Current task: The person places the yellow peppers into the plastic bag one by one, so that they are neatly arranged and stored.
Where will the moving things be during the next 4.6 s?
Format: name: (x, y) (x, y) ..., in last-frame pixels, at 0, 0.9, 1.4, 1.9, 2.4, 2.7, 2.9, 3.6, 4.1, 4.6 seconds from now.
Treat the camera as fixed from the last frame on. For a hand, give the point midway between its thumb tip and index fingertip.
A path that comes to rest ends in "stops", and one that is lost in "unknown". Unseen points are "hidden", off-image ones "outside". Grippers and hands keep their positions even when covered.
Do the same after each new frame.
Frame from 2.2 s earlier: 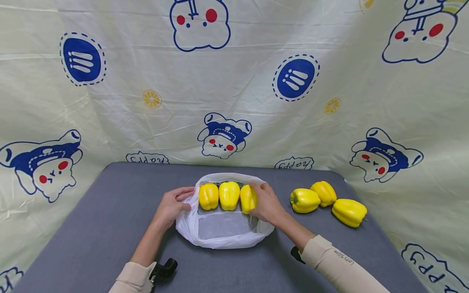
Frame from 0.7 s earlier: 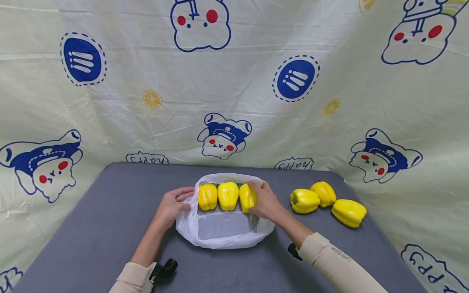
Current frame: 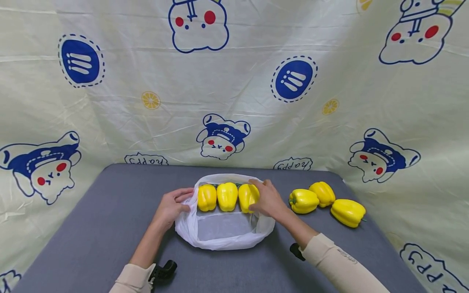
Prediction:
right hand: (257, 193) (282, 184) (301, 188) (307, 192) (308, 194) (307, 196) (308, 196) stops

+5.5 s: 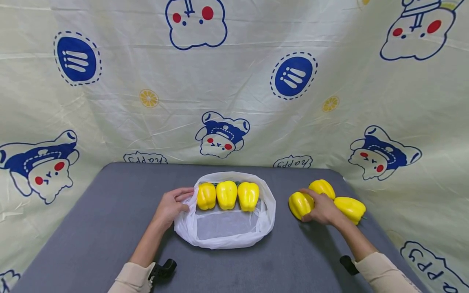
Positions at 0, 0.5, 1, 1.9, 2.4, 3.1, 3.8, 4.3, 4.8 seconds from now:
yellow bell pepper: (301, 206) (301, 207) (300, 205) (292, 188) (276, 185) (254, 188) (229, 204) (216, 214) (212, 219)
right hand: (308, 204) (308, 206) (305, 203) (296, 185) (281, 182) (260, 185) (234, 202) (222, 212) (218, 216)

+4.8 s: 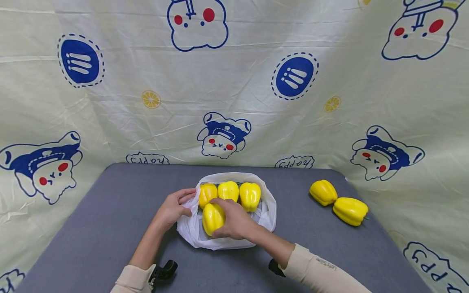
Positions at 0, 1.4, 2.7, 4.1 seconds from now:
right hand: (219, 217) (215, 219) (235, 206) (293, 191)

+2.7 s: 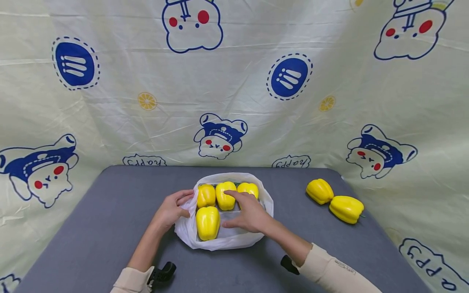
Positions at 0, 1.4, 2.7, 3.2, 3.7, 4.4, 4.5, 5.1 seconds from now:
right hand: (232, 206) (289, 190) (342, 195) (346, 199) (346, 202) stops

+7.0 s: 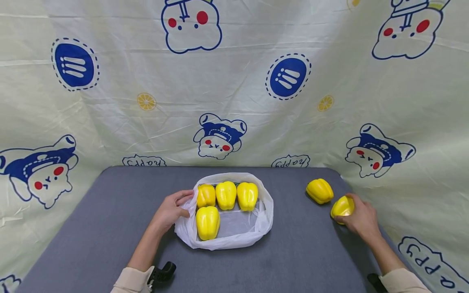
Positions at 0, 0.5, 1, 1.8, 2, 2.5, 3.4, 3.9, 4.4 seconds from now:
yellow bell pepper: (343, 209) (343, 209) (345, 200) (317, 186) (309, 185) (284, 184) (248, 197) (239, 210) (235, 219)
right hand: (349, 206) (349, 204) (349, 195) (320, 183) (312, 181) (289, 181) (253, 194) (243, 207) (240, 216)

